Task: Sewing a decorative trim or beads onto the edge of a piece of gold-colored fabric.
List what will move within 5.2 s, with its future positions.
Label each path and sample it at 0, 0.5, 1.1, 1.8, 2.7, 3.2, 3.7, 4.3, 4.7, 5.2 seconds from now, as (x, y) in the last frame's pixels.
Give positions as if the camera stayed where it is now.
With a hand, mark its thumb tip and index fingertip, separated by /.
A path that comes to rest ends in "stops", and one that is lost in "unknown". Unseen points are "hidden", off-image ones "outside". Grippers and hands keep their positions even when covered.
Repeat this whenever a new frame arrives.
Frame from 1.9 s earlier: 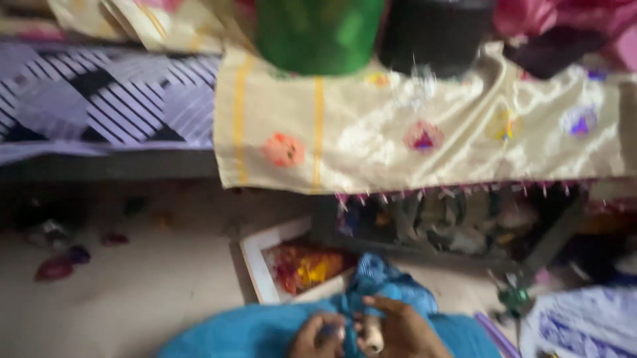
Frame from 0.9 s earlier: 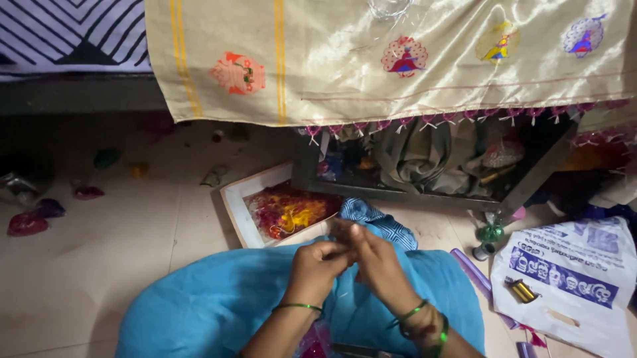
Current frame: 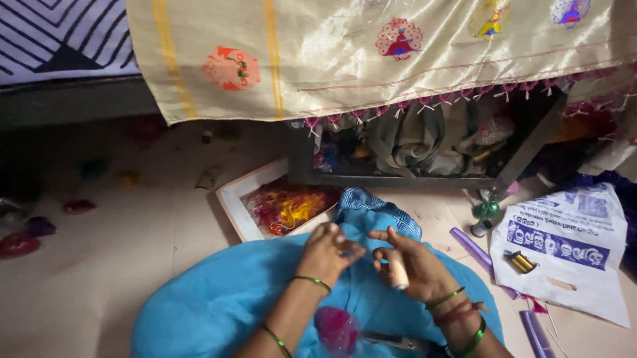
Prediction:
cream thread spool: (397, 271) (407, 201) hidden hidden hidden (142, 241) hidden hidden hidden (144, 235)
length of white thread: hidden hidden hidden hidden hidden hidden (306, 229) (288, 218) (279, 214) (262, 207)
left hand: (332, 226)/(334, 230) (287, 231)/(285, 228) (268, 219)/(271, 229) (249, 218)/(253, 226) (224, 212)/(232, 219) (221, 222)/(232, 214) (200, 218)/(203, 223) (194, 219)/(197, 224) (211, 212)/(222, 217) (170, 227)/(200, 208)
right hand: (394, 226)/(374, 234) (404, 203)/(399, 206) (405, 223)/(404, 222) (401, 243)/(399, 237) (256, 176)/(247, 176) (132, 260)/(145, 251) (368, 176)/(367, 185) (418, 203)/(416, 209) (238, 243)/(247, 233) (127, 254)/(142, 236)

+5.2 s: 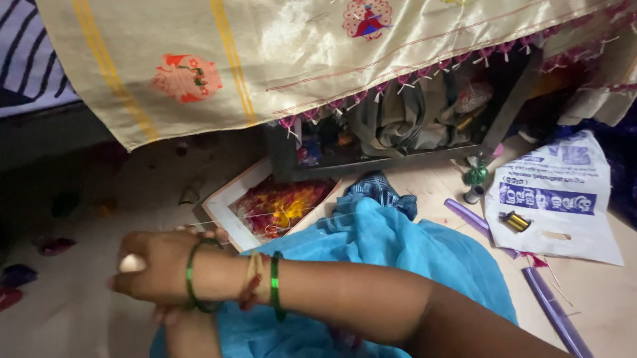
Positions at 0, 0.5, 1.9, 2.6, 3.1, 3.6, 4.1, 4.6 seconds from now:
cream thread spool: (130, 265) hidden (161, 262) (210, 287) (250, 307) outside hidden hidden
length of white thread: (254, 217) (282, 243) hidden (285, 244) (295, 251) (315, 267) (293, 270) (287, 261)
left hand: (161, 250)/(190, 227) (177, 256)/(182, 262) (188, 294)/(212, 263) (164, 263)/(170, 272) (206, 278)/(226, 281) (270, 347)/(272, 321) (258, 323)/(248, 330) (244, 275)/(238, 299)
right hand: (113, 288)/(129, 266) (362, 160)/(358, 163) (138, 285)/(143, 272) (426, 174)/(425, 180) (241, 325)/(233, 303) outside (287, 340)/(272, 327) (325, 300)/(315, 297)

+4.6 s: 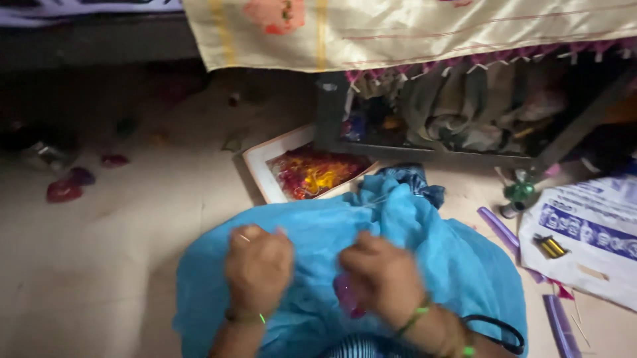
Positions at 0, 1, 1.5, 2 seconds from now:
length of white thread: (324, 225) (314, 209) (316, 202) (312, 229)
black-handled scissors: (483, 328) (483, 328) (443, 319) (460, 312)
left hand: (282, 230)/(274, 250) (248, 209)/(249, 210) (240, 201)/(245, 204) (287, 216)/(295, 220)
right hand: (353, 271)/(346, 266) (525, 284)/(535, 277) (498, 355)/(490, 334) outside

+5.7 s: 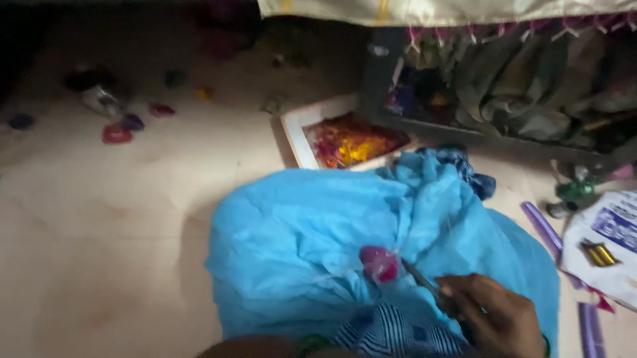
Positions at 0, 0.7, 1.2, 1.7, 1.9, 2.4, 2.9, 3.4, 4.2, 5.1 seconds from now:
length of white thread: hidden (430, 199) (430, 213) (434, 217) (436, 210) (437, 210) (437, 204) (433, 218) (431, 212) (430, 210)
black-handled scissors: (434, 288) (473, 313) stops
right hand: (453, 297)/(445, 281) (455, 245)/(437, 240) unknown

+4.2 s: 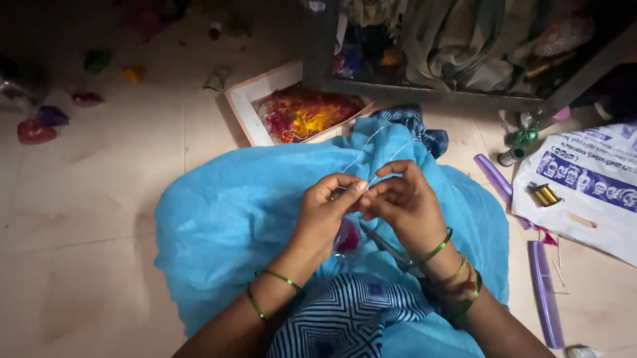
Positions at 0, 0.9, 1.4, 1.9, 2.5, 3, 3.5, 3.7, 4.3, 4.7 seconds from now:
length of white thread: (378, 174) (373, 171) (377, 162) (373, 166) (388, 155) (372, 162) (364, 182) (367, 184) (372, 192) (370, 172)
left hand: (361, 187)/(365, 187) (342, 179)/(339, 179) (361, 187)/(357, 186) (367, 157)/(368, 161) (360, 158)/(370, 152) (360, 177)/(358, 175) (364, 179)/(360, 173) (367, 168)/(367, 172) (374, 181)/(373, 169) (363, 173)/(359, 164)

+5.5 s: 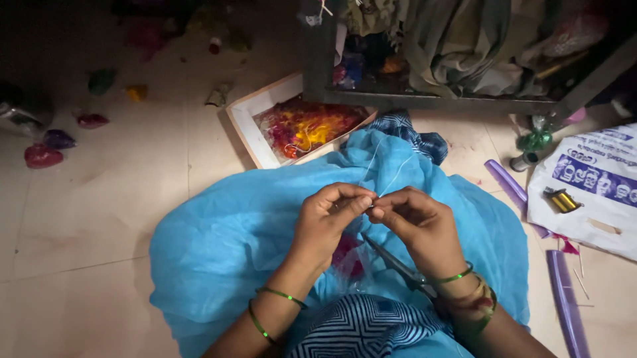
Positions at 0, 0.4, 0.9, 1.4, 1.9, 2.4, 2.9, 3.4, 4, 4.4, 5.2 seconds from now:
length of white thread: (380, 189) (393, 173) (395, 176) (397, 188) (390, 195) (394, 198) (389, 204) (386, 207) stops
left hand: (366, 201)/(370, 196) (411, 102)/(416, 94) (404, 95)/(408, 88) (411, 105)/(414, 99) (410, 99)/(414, 95) (401, 102)/(404, 93) (390, 136)/(395, 133) (399, 146)/(402, 143) (398, 148)/(402, 145) stops
right hand: (381, 215)/(378, 207) (435, 118)/(438, 109) (421, 112)/(422, 103) (428, 124)/(431, 116) (427, 118)/(430, 111) (423, 115)/(422, 103) (405, 154)/(406, 143) (408, 164)/(409, 156) (406, 165)/(408, 155) (406, 166)/(407, 157) (407, 168)/(408, 161)

